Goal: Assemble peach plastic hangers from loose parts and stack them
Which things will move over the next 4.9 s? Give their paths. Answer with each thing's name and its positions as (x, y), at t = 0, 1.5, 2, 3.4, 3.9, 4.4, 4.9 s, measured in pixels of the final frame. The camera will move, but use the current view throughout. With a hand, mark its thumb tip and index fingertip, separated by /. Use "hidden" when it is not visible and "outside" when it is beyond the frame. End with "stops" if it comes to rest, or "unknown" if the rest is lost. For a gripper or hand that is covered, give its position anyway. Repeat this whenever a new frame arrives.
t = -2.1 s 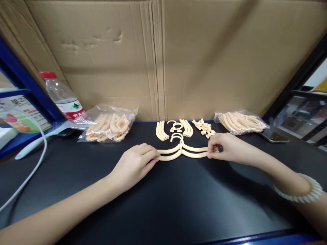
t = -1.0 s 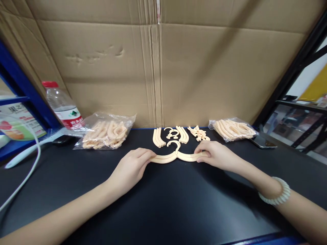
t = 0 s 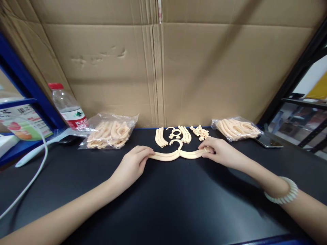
peach plastic hanger arm: (157, 139) (157, 139) (157, 139) (156, 138) (152, 136) (157, 146) (156, 159)
peach plastic hanger hook: (172, 129) (172, 129) (172, 129) (172, 130) (173, 125) (197, 133) (180, 144)
left hand: (147, 156)/(155, 156) (148, 156)/(153, 152) (148, 156)/(153, 153) (159, 134)/(156, 132) (157, 133)/(154, 129) (162, 143)/(162, 140) (166, 159)/(158, 158)
right hand: (204, 153)/(200, 151) (208, 153)/(203, 146) (209, 152)/(205, 152) (172, 135)/(174, 133) (174, 125)/(176, 125) (194, 129)/(189, 130) (185, 161)/(180, 143)

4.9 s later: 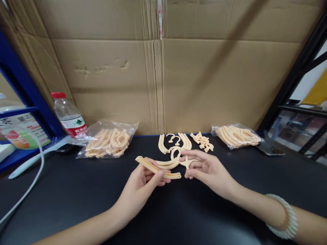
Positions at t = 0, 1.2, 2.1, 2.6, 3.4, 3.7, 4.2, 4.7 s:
peach plastic hanger arm: (157, 171) (158, 184) (158, 185) (160, 185) (160, 175) (160, 175) (156, 179) (152, 173)
peach plastic hanger hook: (181, 155) (189, 163) (190, 163) (191, 165) (191, 166) (187, 166) (186, 168) (183, 164)
left hand: (167, 170)/(159, 169) (170, 185)/(165, 187) (174, 187)/(164, 189) (176, 187)/(165, 189) (173, 181)/(162, 176) (173, 179)/(168, 171) (180, 191)/(167, 186) (174, 179)/(163, 179)
right hand: (186, 172)/(181, 152) (183, 180)/(184, 181) (182, 180)/(186, 182) (180, 180)/(187, 181) (181, 183)/(184, 184) (181, 176)/(181, 181) (180, 184)/(181, 179) (193, 148)/(189, 148)

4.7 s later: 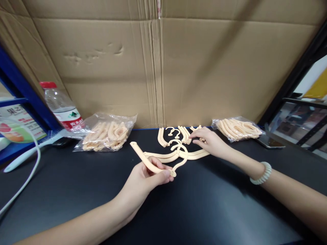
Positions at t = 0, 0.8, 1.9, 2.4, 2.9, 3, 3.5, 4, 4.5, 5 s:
peach plastic hanger arm: (150, 165) (151, 167) (146, 167) (147, 168) (149, 169) (149, 169) (149, 170) (148, 170) (150, 168) (156, 157)
peach plastic hanger hook: (183, 156) (182, 154) (174, 157) (176, 161) (179, 162) (179, 163) (171, 172) (172, 167) (171, 152) (181, 138)
peach plastic hanger arm: (189, 135) (192, 131) (191, 138) (193, 152) (190, 153) (190, 153) (191, 155) (192, 163) (200, 156) (200, 156)
left hand: (174, 171)/(162, 172) (176, 173)/(175, 166) (174, 176)/(170, 172) (176, 179)/(173, 176) (179, 182)/(177, 180) (179, 182)/(177, 181) (179, 187)/(180, 182) (178, 181)/(174, 178) (176, 172)/(170, 174) (155, 157)/(151, 153)
right hand: (193, 140)/(189, 141) (195, 136)/(191, 138) (191, 153)/(188, 156) (182, 170)/(179, 162) (181, 174)/(177, 163) (180, 174)/(177, 164) (180, 177)/(177, 168) (179, 180)/(179, 177) (181, 174)/(187, 169) (212, 156)/(217, 153)

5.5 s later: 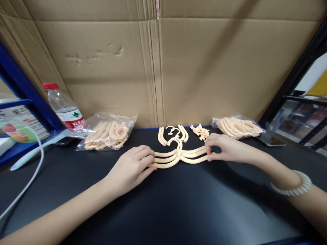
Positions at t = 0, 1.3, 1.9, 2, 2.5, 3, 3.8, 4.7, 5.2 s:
peach plastic hanger arm: (162, 166) (162, 162) (162, 162) (161, 162) (162, 162) (162, 163) (162, 163) (159, 161) (159, 161)
left hand: (155, 165)/(154, 168) (151, 160)/(159, 153) (153, 161)/(159, 159) (153, 161)/(159, 160) (153, 161)/(159, 160) (153, 161)/(159, 161) (153, 161)/(159, 162) (157, 136)/(159, 137) (159, 133)/(156, 130)
right hand: (207, 158)/(210, 157) (204, 155)/(205, 156) (202, 154)/(204, 156) (202, 153)/(204, 155) (201, 151)/(203, 154) (201, 150)/(203, 153) (201, 150)/(203, 153) (179, 131)/(175, 130) (163, 133)/(164, 129)

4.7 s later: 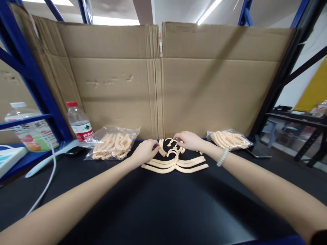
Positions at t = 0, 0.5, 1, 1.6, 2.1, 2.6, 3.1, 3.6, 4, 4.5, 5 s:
peach plastic hanger arm: (160, 148) (157, 146) (152, 142) (164, 167) (158, 166) (157, 171) (159, 178) (159, 177) (160, 183) (159, 178) (159, 180)
peach plastic hanger hook: (171, 141) (167, 142) (177, 135) (185, 156) (188, 147) (188, 152) (186, 155) stops
left hand: (159, 147)/(159, 148) (159, 145)/(157, 142) (155, 141)/(153, 139) (169, 169)/(166, 168) (165, 167)/(162, 168) (164, 172)/(163, 171) (166, 178)/(166, 177) (165, 179)/(166, 178) (165, 183)/(168, 185) (164, 178)/(165, 178) (163, 180)/(168, 182)
right hand: (177, 143)/(174, 141) (164, 144)/(164, 141) (177, 134)/(178, 134) (185, 157)/(186, 156) (184, 162)/(186, 162) (180, 168)/(180, 167) (180, 171)/(181, 171) (181, 171)/(181, 170) (181, 171)/(183, 170) (180, 170)/(177, 170) (179, 170)/(178, 171)

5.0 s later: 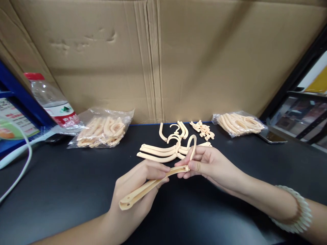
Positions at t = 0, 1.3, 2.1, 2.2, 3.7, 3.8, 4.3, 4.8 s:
peach plastic hanger arm: (155, 182) (157, 166) (152, 163) (154, 163) (147, 162) (143, 164) (143, 168) (142, 168)
peach plastic hanger hook: (194, 145) (185, 157) (173, 154) (174, 155) (181, 158) (190, 165) (183, 164) (175, 161)
peach plastic hanger arm: (186, 130) (186, 130) (187, 131) (187, 131) (169, 142) (172, 138) (177, 137) (180, 146)
left hand: (162, 177)/(168, 181) (169, 168)/(166, 162) (178, 172)/(175, 174) (178, 172)/(175, 174) (175, 174)/(171, 171) (175, 175)/(170, 172) (178, 178)/(173, 175) (177, 178)/(174, 176)
right hand: (184, 165)/(182, 164) (181, 166)/(183, 168) (194, 139)/(185, 138) (193, 139)/(185, 138) (188, 152)/(183, 152) (186, 155)/(183, 154) (187, 156)/(188, 153) (178, 171)/(176, 168)

